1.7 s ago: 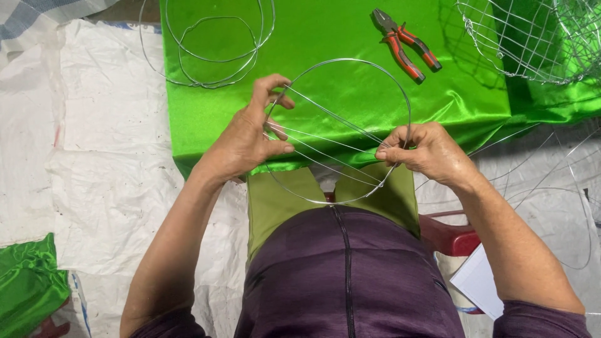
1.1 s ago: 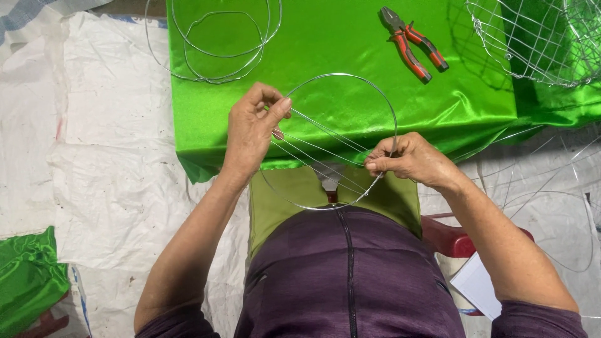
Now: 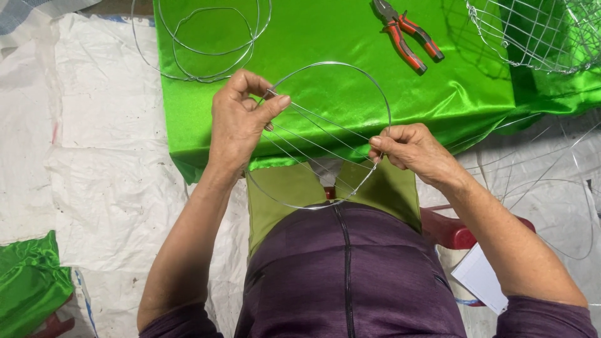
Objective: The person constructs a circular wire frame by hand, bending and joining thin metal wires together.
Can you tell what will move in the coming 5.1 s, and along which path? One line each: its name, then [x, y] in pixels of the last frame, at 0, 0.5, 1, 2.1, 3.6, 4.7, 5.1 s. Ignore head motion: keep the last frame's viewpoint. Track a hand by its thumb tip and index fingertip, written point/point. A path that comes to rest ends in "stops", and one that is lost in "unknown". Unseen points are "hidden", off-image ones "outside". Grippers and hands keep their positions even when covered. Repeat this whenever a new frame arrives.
wire hoop with cross strands: [317, 135] [319, 129] [330, 113] [338, 71] [304, 111] [235, 98] [269, 74]
long thin wire strand: [535, 174] [535, 174] [535, 174] [535, 174] [535, 174] [542, 230] [522, 197]
left hand: [284, 98]/[268, 92] [287, 79]/[266, 75] [305, 64]/[285, 57] [363, 111]/[310, 64] [239, 107]/[246, 96] [117, 103]/[124, 92] [195, 84]/[201, 80]
right hand: [372, 138]/[372, 150] [377, 143]/[377, 159] [365, 152]/[374, 156] [372, 121]/[369, 98] [355, 165]/[364, 136] [358, 195]/[351, 189] [375, 184]/[371, 166]

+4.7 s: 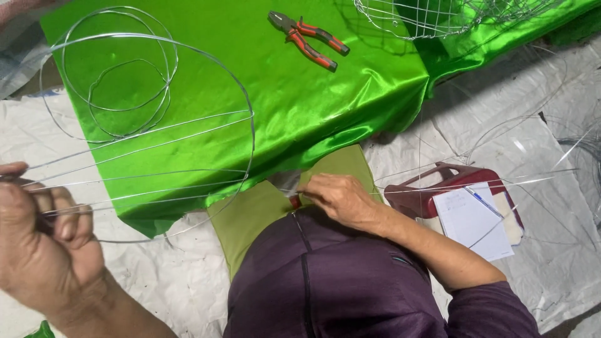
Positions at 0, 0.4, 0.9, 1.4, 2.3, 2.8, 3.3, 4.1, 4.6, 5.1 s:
wire hoop with cross strands: [146, 141] [171, 108] [175, 90] [233, 129] [456, 173] [458, 155] [451, 146] [446, 143] [440, 144] [440, 146]
long thin wire strand: [441, 186] [430, 158] [455, 159] [470, 163] [540, 115] [507, 104] [478, 89] [501, 83] [472, 125] [474, 155]
left hand: [7, 185]/[17, 171] [89, 141]/[98, 136] [105, 124]/[112, 117] [173, 143]/[176, 132] [412, 203]/[421, 179] [438, 171]/[442, 156] [463, 132]/[462, 124] [450, 130]/[452, 125] [476, 132]/[443, 115] [470, 126]/[457, 134]
right hand: [309, 194]/[301, 190] [326, 178]/[316, 162] [565, 163]/[558, 154] [509, 154]/[483, 152] [575, 71]/[568, 65] [531, 76]/[534, 56] [512, 116]/[473, 81] [446, 138]/[481, 111] [442, 148]/[450, 146] [451, 156]/[467, 154]

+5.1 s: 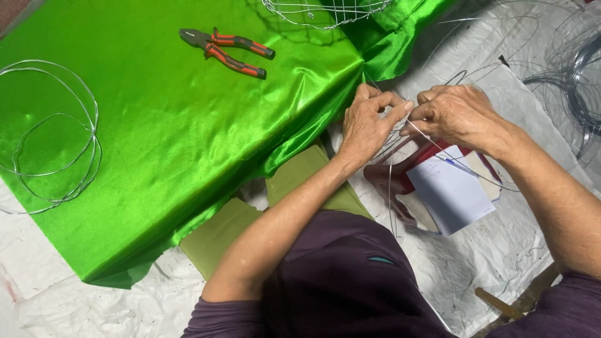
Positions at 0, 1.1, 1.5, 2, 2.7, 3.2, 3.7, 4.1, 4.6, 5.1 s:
wire hoop with cross strands: [393, 127] [385, 107] [207, 82] [130, 101] outside outside outside outside outside outside
long thin wire strand: [423, 133] [494, 168] hidden [138, 264] [295, 87] [361, 19] [319, 148] [308, 169] [301, 22] [74, 77]
left hand: [411, 105]/[404, 112] [392, 106]/[385, 115] [292, 149]/[291, 116] [160, 154]/[162, 140] outside outside outside outside outside outside
right hand: [407, 134]/[423, 127] [398, 22]/[426, 84] [245, 134]/[223, 115] [136, 168]/[108, 181] [368, 126]/[344, 135] [520, 13]/[483, 14] [415, 153]/[393, 154] [399, 168]/[388, 168] [415, 63]/[410, 29] [81, 161]/[95, 125]

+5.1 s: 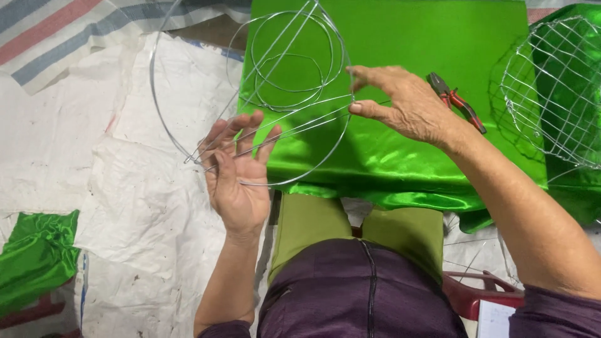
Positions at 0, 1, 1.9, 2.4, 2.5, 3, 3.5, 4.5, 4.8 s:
wire hoop with cross strands: [252, 86] [329, 136] [332, 140] [349, 153] [347, 156] [347, 164] [350, 166] [353, 170] [344, 144]
left hand: [223, 151]/[221, 125] [296, 184]/[308, 167] [315, 191]/[328, 184] [307, 117]/[305, 99] [315, 118]/[320, 107] [317, 120]/[322, 114] [320, 129]/[328, 124] [336, 129]/[345, 128] [312, 109]/[314, 106]
right hand: [356, 108]/[351, 91] [388, 126]/[379, 112] [375, 103]/[367, 104] [368, 113]/[368, 120] [363, 113]/[360, 111] [365, 136]/[362, 132] [357, 132]/[354, 132] [349, 137]/[348, 137] [391, 123]/[402, 104]

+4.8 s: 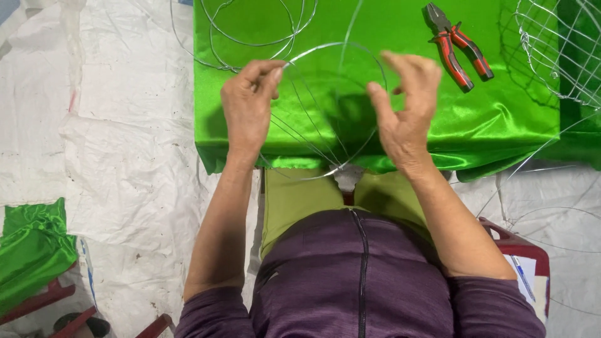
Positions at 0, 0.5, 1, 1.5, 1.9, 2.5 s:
wire hoop with cross strands: [321, 111] [328, 86] [337, 79] [331, 75] [324, 69] [326, 67]
left hand: [279, 71]/[282, 67] [265, 55]/[262, 44] [254, 65]/[248, 58] [250, 49]/[248, 39] [248, 54]/[245, 41] [252, 52]/[242, 41]
right hand: [374, 81]/[387, 55] [388, 100]/[373, 99] [397, 98]/[383, 94] [387, 102]/[375, 91] [354, 125]/[362, 100] [354, 127]/[362, 97]

